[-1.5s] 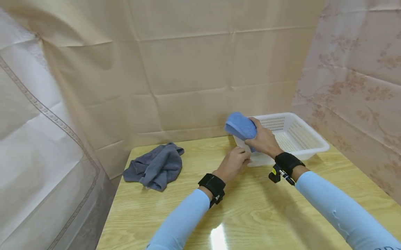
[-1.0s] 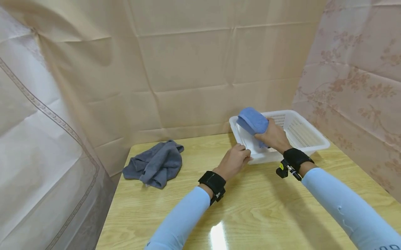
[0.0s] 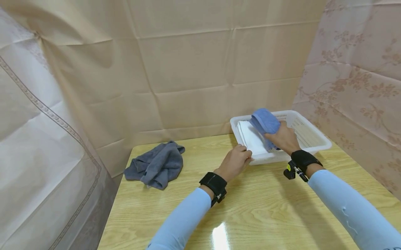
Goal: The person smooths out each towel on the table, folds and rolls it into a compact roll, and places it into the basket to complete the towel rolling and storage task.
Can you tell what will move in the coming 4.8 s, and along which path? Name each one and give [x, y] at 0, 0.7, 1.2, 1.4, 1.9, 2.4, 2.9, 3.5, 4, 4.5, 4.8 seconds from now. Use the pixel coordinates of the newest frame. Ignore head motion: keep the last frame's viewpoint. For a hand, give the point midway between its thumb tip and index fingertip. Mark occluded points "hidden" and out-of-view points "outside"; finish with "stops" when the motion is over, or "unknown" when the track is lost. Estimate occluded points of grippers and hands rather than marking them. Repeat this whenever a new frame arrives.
light blue towel: [266, 125] [269, 126] [270, 127] [270, 127] [271, 128] [271, 129] [271, 129] stops
right hand: [273, 129] [277, 132] [278, 133] [278, 133] [279, 135] [279, 136] [279, 136] [279, 139] [279, 140] [277, 143] [276, 145]

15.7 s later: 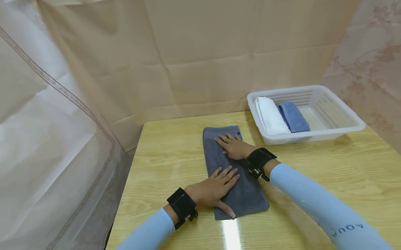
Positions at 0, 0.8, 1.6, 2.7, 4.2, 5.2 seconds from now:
dark gray towel: [233, 171] [229, 169] [228, 163] [227, 159] stops
left hand: [238, 195] [222, 211] [219, 189] [216, 184] [217, 174] [218, 177]
right hand: [220, 146] [251, 211] [251, 187] [249, 176] [247, 172] [244, 176]

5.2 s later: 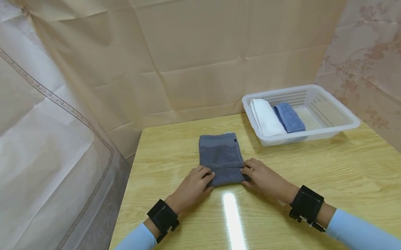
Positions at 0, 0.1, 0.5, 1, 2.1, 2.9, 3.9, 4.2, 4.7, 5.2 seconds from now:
left hand: [215, 181] [214, 179] [214, 173] [214, 175] [212, 171] [211, 170] [209, 169] stops
right hand: [242, 178] [242, 177] [241, 171] [240, 170] [240, 168] [237, 164] [235, 164] [235, 163] [235, 161] [233, 168]

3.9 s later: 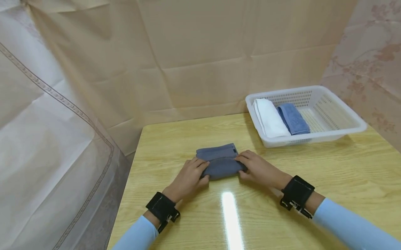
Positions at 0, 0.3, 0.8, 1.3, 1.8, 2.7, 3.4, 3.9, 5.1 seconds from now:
right hand: [237, 165] [237, 164] [237, 162] [235, 169] [237, 168] [234, 158] [230, 161] [226, 163] [225, 161]

